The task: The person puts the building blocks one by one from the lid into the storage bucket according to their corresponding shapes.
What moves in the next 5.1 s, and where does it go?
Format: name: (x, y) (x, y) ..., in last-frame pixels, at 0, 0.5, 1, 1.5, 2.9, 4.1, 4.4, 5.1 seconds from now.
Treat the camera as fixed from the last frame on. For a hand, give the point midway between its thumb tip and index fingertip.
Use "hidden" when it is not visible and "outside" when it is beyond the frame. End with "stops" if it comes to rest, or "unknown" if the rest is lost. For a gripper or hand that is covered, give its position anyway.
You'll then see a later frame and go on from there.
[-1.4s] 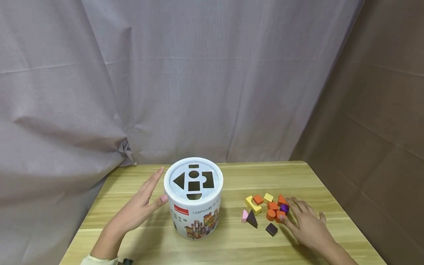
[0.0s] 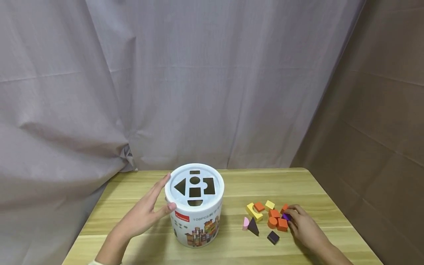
purple cylinder block: (286, 217) (286, 217) (285, 217) (287, 217) (267, 195) (245, 185) (239, 183) (227, 182)
right hand: (291, 215) (290, 216) (289, 215) (290, 216) (274, 195) (253, 183) (248, 182) (235, 179)

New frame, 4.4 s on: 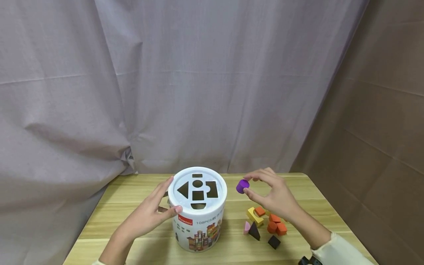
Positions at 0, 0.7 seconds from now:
purple cylinder block: (242, 186) (230, 185)
right hand: (251, 185) (238, 183)

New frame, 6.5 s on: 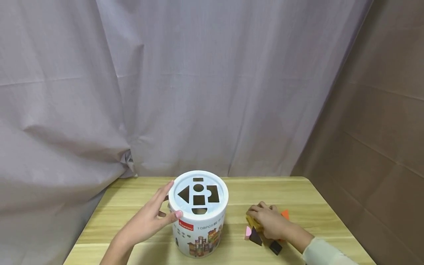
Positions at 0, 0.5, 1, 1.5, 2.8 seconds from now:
yellow arch block: (252, 222) (251, 220) (255, 216) (255, 212) (247, 198)
right hand: (258, 221) (257, 221) (258, 215) (260, 212) (252, 197)

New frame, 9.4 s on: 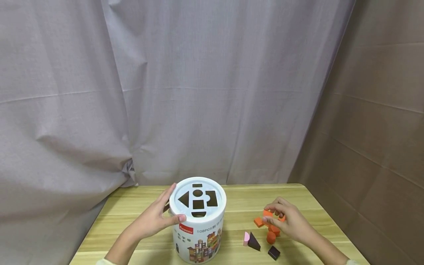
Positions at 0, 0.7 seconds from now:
orange cube block: (268, 216) (254, 208)
right hand: (269, 214) (256, 206)

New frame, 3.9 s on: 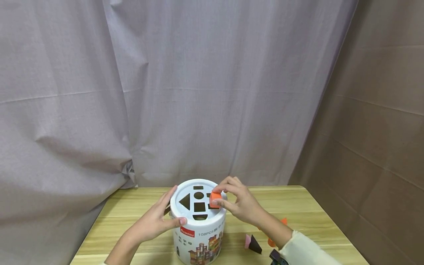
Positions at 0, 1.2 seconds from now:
orange cube block: (215, 200) (199, 204)
right hand: (220, 197) (204, 202)

